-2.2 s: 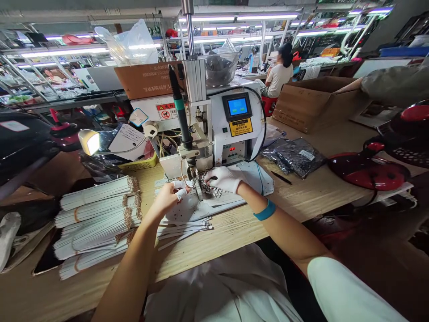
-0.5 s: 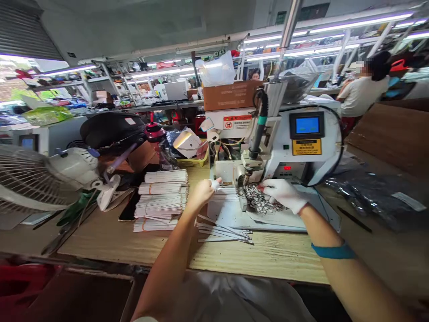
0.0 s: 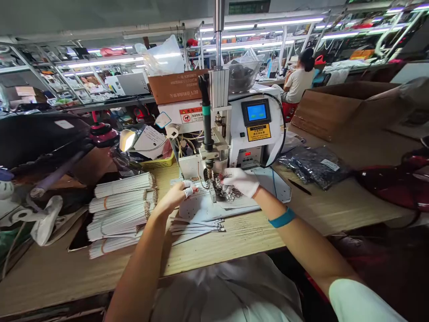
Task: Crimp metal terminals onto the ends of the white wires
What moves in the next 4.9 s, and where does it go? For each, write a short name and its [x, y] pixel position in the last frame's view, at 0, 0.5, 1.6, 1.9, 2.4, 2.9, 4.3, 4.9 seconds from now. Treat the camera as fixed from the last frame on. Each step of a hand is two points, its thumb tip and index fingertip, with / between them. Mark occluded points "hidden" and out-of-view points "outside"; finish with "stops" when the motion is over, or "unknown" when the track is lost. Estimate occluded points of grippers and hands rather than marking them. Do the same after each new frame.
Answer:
white wire: [184, 191] [193, 193] [194, 193] [194, 192] [195, 193] [195, 193] hidden hidden
small metal terminal: [221, 182] [214, 189] [214, 189] [213, 188] [213, 189] [213, 188] hidden hidden
small metal terminal: hidden hidden hidden hidden hidden hidden [223, 182] [214, 189]
left hand: [199, 188]/[197, 193] [207, 194]/[199, 198] [207, 193]/[205, 195] [208, 193]/[207, 192] [209, 193]/[209, 194] [210, 192]/[209, 195] [200, 198]/[204, 200] [200, 198]/[200, 201]
right hand: [221, 183]/[220, 179] [215, 189]/[216, 184] [214, 189]/[215, 184] [214, 189]/[216, 184] [214, 189]/[216, 184] [216, 189]/[216, 184] [221, 189]/[222, 187] [214, 189]/[215, 184]

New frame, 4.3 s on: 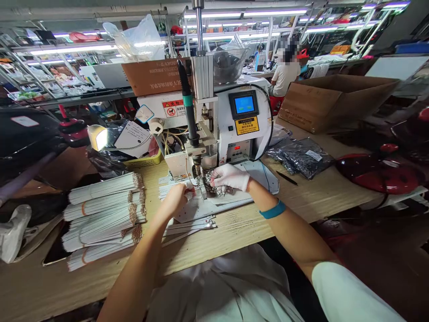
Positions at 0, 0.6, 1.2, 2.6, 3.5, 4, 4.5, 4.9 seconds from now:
small metal terminal: [212, 178] [204, 185] [203, 185] [203, 184] [204, 184] [204, 175] hidden hidden
left hand: [190, 195]/[194, 197] [190, 195]/[190, 198] [197, 191]/[196, 192] [197, 190]/[197, 193] [198, 190]/[196, 194] [194, 184]/[191, 189] [197, 190]/[191, 194] [197, 192]/[188, 196]
right hand: [210, 185]/[212, 182] [204, 185]/[204, 180] [204, 185]/[204, 180] [204, 184]/[203, 180] [206, 184]/[206, 178] [205, 176]/[207, 170] [216, 184]/[215, 180] [220, 189]/[215, 188]

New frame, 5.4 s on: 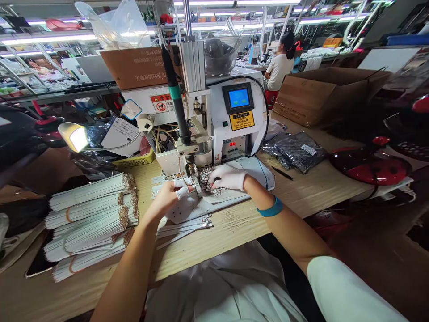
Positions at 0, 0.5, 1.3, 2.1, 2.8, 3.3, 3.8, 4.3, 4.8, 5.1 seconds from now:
white wire: [178, 191] [179, 190] [178, 191] [178, 191] [179, 190] [175, 204] hidden hidden hidden hidden
small metal terminal: [210, 183] [199, 183] [198, 183] [198, 184] [198, 184] [195, 202] hidden hidden hidden hidden
small metal terminal: hidden hidden hidden hidden hidden hidden [208, 179] [204, 176] [198, 183] [198, 184]
left hand: [193, 191]/[185, 195] [190, 191]/[187, 195] [189, 191]/[190, 193] [191, 190]/[190, 193] [190, 190]/[191, 193] [191, 206]/[190, 207] [184, 193]/[188, 194] [190, 188]/[187, 190] [192, 190]/[192, 191] [194, 189]/[193, 191]
right hand: [214, 187]/[212, 185] [199, 183]/[199, 179] [199, 182]/[200, 178] [198, 184]/[198, 179] [199, 183]/[198, 179] [209, 182]/[206, 180] [210, 181]/[207, 181] [206, 179]/[205, 178] [199, 182]/[197, 180] [199, 183]/[198, 179]

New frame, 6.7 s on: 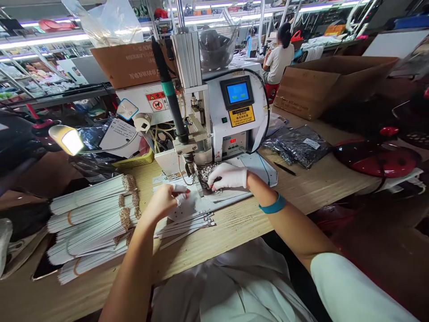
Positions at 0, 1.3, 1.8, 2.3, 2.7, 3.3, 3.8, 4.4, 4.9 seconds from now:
white wire: hidden [178, 187] [183, 209] [174, 218] [185, 202] hidden hidden hidden hidden
small metal terminal: hidden hidden hidden hidden hidden hidden [211, 179] [200, 183] [199, 183]
left hand: [187, 196]/[188, 195] [181, 187]/[186, 187] [197, 208]/[197, 209] [129, 210]/[131, 205] [181, 206]/[187, 203] [170, 202]/[179, 203] [186, 193]/[185, 197] [191, 190]/[187, 194] [191, 189]/[186, 194]
right hand: [214, 189]/[211, 190] [201, 181]/[201, 178] [195, 203]/[200, 207] [199, 195]/[202, 197] [199, 192]/[201, 193] [217, 184]/[214, 185] [215, 183]/[211, 184] [199, 182]/[200, 180] [200, 183]/[201, 179]

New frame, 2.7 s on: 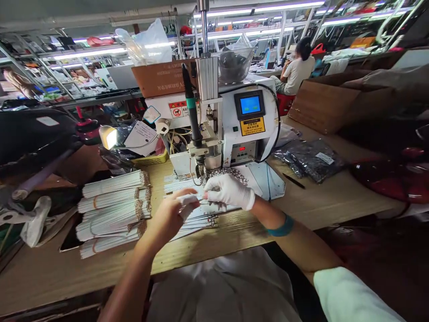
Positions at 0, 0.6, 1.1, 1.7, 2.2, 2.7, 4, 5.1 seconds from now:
small metal terminal: hidden hidden [218, 183] [208, 186] [207, 186] [207, 185] hidden hidden
small metal terminal: hidden hidden hidden hidden hidden hidden [216, 185] [207, 185]
left hand: [189, 203]/[195, 202] [179, 200]/[186, 202] [194, 193]/[193, 197] [199, 191]/[195, 195] [199, 190]/[194, 194] [198, 191]/[192, 193] [187, 190]/[193, 188] [202, 190]/[199, 194]
right hand: [206, 193]/[208, 195] [224, 189]/[221, 189] [222, 187]/[218, 188] [207, 184]/[209, 183] [207, 186]/[209, 182] [208, 185]/[208, 181] [218, 186]/[215, 187] [207, 185]/[207, 181]

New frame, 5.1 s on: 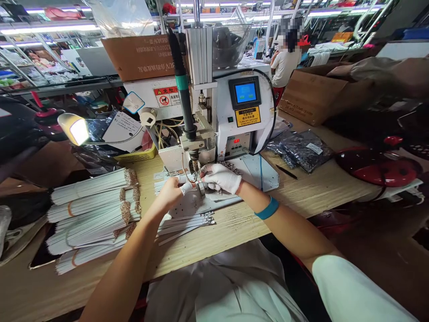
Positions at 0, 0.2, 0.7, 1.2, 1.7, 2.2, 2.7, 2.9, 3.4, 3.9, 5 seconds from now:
white wire: [182, 188] [182, 187] [182, 186] [180, 200] hidden hidden hidden hidden hidden hidden hidden
small metal terminal: [201, 181] [201, 181] [201, 180] [200, 198] hidden hidden hidden hidden hidden hidden hidden
left hand: [196, 186]/[193, 191] [196, 186]/[191, 191] [195, 186]/[190, 188] [193, 198]/[193, 199] [188, 189]/[190, 190] [193, 187]/[192, 187] stops
right hand: [201, 180]/[202, 176] [202, 181]/[202, 176] [203, 181]/[201, 176] [215, 171]/[211, 171] [206, 175]/[206, 174] [202, 181]/[202, 175] stops

